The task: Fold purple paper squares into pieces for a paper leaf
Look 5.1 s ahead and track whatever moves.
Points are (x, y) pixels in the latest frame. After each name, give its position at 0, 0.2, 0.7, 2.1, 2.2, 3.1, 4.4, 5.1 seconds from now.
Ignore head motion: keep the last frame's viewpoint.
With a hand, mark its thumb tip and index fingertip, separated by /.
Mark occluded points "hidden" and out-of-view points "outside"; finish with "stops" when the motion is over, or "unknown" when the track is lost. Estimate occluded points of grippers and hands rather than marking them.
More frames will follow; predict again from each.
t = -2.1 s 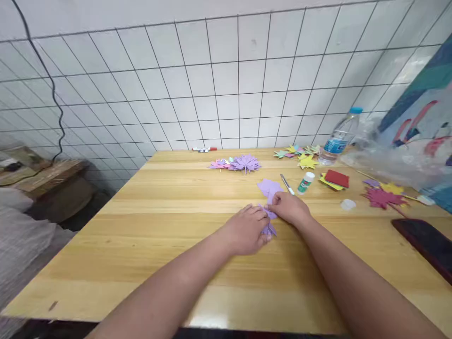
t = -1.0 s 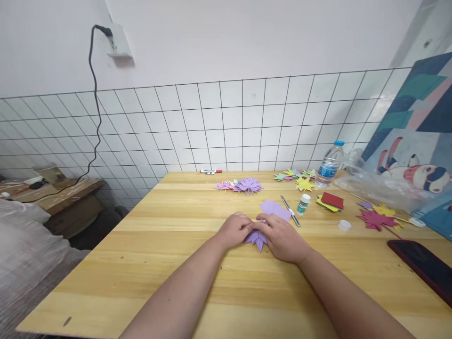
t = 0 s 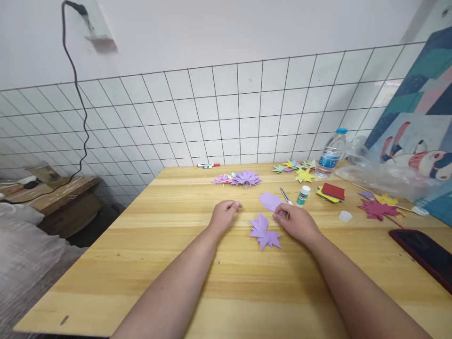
purple paper square: (270, 201) (270, 201) (270, 201) (251, 216) (250, 217) (259, 218) (262, 223) (261, 220)
left hand: (239, 202)/(242, 208) (241, 205)/(244, 209) (240, 203)/(242, 210) (248, 206)/(250, 216) (250, 209)/(251, 212) (259, 220)/(260, 219) (259, 220)/(261, 225) (259, 216)/(258, 221)
right hand: (275, 214)/(276, 217) (269, 234)/(261, 225) (269, 228)/(260, 222) (261, 223)/(254, 220) (262, 226)/(253, 219) (264, 217)/(265, 219) (263, 217)/(263, 220) (264, 213)/(263, 214)

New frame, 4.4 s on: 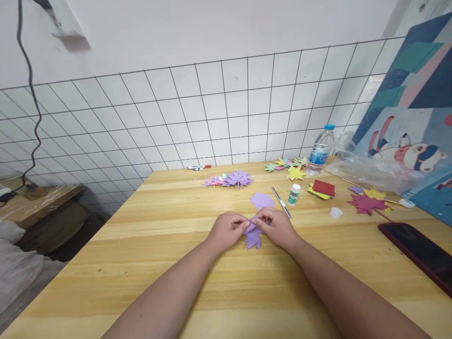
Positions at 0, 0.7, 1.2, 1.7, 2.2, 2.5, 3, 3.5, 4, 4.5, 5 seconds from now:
purple paper square: (251, 227) (251, 223) (248, 232) (245, 222) (243, 222) (249, 208) (247, 211) (234, 206) (228, 204) (220, 203) (222, 201)
slim craft knife: (281, 202) (281, 202) (281, 202) (281, 202) (281, 202) (281, 202) (281, 202) (280, 200) (276, 205) (267, 206) (242, 213)
left hand: (249, 223)/(252, 228) (249, 219)/(248, 224) (249, 220)/(250, 223) (243, 211)/(245, 212) (241, 210)/(240, 211) (246, 213)/(245, 204) (250, 218)/(251, 216) (240, 209)/(240, 211) (234, 206)/(235, 207) (222, 202)/(224, 203) (224, 202)/(226, 200)
right hand: (253, 220)/(254, 223) (254, 215)/(253, 216) (251, 221)/(251, 226) (250, 221)/(250, 226) (250, 223)/(251, 227) (256, 214)/(257, 219) (255, 218)/(257, 222) (280, 205)/(277, 204) (292, 213)/(285, 213) (271, 211)/(267, 200) (256, 218)/(248, 210)

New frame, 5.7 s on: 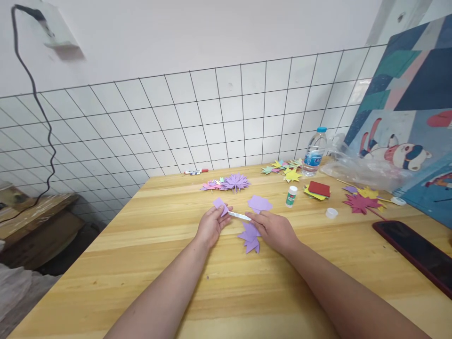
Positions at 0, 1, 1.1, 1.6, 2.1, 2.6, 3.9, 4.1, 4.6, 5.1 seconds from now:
purple paper square: (221, 206) (225, 206) (225, 206) (227, 207) (227, 207) (228, 207) stops
slim craft knife: (240, 216) (244, 213) (245, 213) (245, 214) (246, 213) (247, 213) stops
left hand: (225, 207)/(226, 205) (230, 208)/(231, 207) (230, 208)/(230, 206) (232, 210)/(234, 208) (232, 210)/(233, 208) (233, 210)/(234, 209) (233, 210)/(233, 210) (235, 211)/(235, 211) stops

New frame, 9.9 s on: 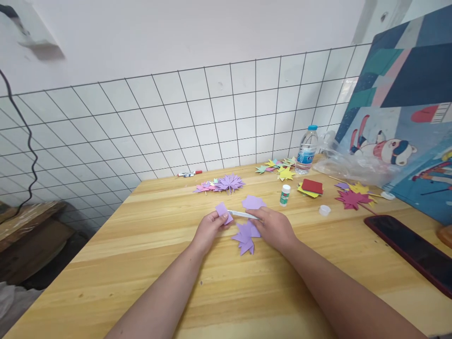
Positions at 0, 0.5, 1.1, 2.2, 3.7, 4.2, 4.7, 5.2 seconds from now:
left hand: (230, 214)/(232, 214) (227, 211)/(231, 207) (226, 212)/(229, 214) (227, 212)/(230, 215) (223, 208)/(226, 213) stops

